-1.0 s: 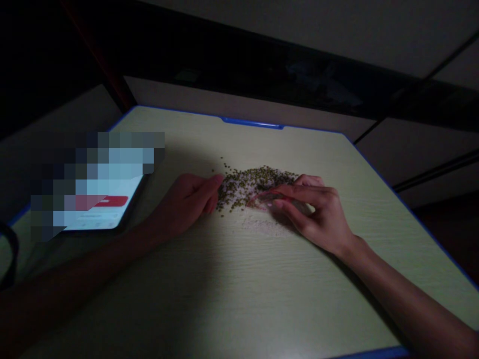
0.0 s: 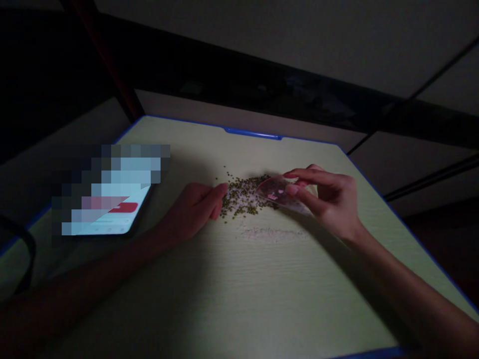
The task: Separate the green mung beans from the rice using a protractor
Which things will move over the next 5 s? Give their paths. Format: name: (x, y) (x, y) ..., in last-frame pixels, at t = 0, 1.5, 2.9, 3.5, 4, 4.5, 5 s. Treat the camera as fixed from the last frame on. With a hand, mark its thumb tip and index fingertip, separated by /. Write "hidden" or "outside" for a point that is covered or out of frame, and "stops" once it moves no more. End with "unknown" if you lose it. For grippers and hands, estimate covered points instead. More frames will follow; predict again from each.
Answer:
clear plastic protractor: (284, 193) (273, 204) (271, 212) (271, 217) (270, 215) (270, 209) (268, 209)
right hand: (286, 191)/(279, 182) (277, 205)/(266, 199) (276, 212)/(264, 206) (275, 216)/(263, 211) (273, 215)/(262, 210) (275, 210)/(262, 206) (272, 212)/(259, 206)

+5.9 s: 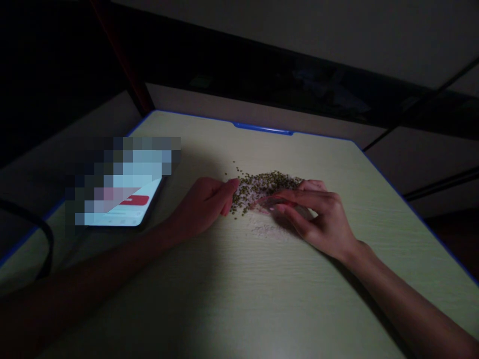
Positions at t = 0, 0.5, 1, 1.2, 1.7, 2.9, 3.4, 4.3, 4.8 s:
left hand: (238, 182)/(225, 215) (238, 179)/(223, 214) (237, 178)/(222, 214) (237, 178)/(224, 213) (238, 179)/(224, 215) (238, 181)/(225, 214) (238, 179)/(225, 215) (238, 180)/(225, 215) (219, 163)/(216, 199)
right hand: (280, 207)/(266, 201) (276, 207)/(263, 199) (277, 211)/(263, 203) (275, 211)/(262, 202) (273, 216)/(258, 208) (272, 207)/(261, 197) (271, 208)/(257, 199) (272, 209)/(257, 201) (270, 212)/(257, 205)

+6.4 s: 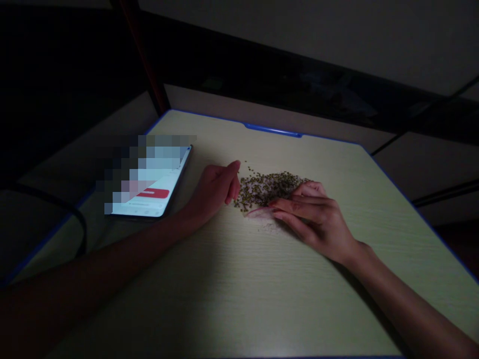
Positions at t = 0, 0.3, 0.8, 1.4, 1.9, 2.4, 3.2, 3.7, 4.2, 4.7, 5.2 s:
clear plastic protractor: (269, 212) (264, 213) (274, 203) (274, 207) (266, 209) (267, 217) (273, 203) (273, 203) (271, 201) (271, 207) (269, 203)
right hand: (277, 217)/(264, 208) (271, 216)/(259, 209) (280, 208)/(266, 199) (279, 211)/(264, 202) (272, 210)/(256, 203) (272, 217)/(260, 210) (276, 204)/(266, 196) (277, 204)/(265, 196) (275, 205)/(264, 197) (276, 209)/(262, 202) (273, 205)/(258, 198)

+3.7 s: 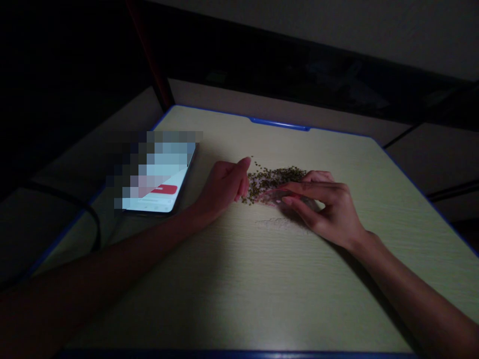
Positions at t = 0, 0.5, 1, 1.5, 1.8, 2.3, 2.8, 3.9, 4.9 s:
right hand: (287, 199)/(274, 191) (285, 199)/(273, 192) (286, 204)/(271, 197) (283, 200)/(267, 192) (283, 203)/(268, 194) (280, 204)/(266, 197) (286, 198)/(273, 192) stops

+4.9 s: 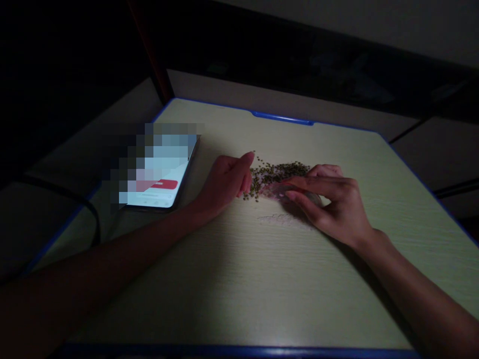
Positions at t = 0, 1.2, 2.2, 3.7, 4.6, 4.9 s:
clear plastic protractor: (284, 191) (279, 203) (281, 195) stops
right hand: (289, 193)/(276, 186) (284, 204)/(270, 198) (285, 197)/(272, 189) (290, 196)/(277, 189) (286, 195)/(275, 188) (285, 197)/(271, 189)

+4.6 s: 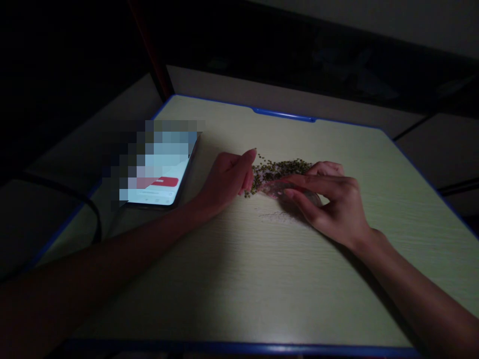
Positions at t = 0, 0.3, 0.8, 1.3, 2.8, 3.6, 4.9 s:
clear plastic protractor: (284, 189) (282, 193) (282, 190) (280, 194) (278, 193) (272, 201) (274, 191)
left hand: (255, 151)/(248, 190) (256, 151)/(248, 189) (255, 149)/(247, 189) (255, 149)/(247, 189) (228, 132)/(216, 162) (232, 135)/(229, 169) (234, 136)/(230, 171)
right hand: (288, 192)/(276, 185) (286, 194)/(273, 186) (285, 193)/(273, 185) (286, 196)/(270, 189) (281, 198)/(265, 186) (280, 204)/(264, 195) (281, 195)/(267, 185)

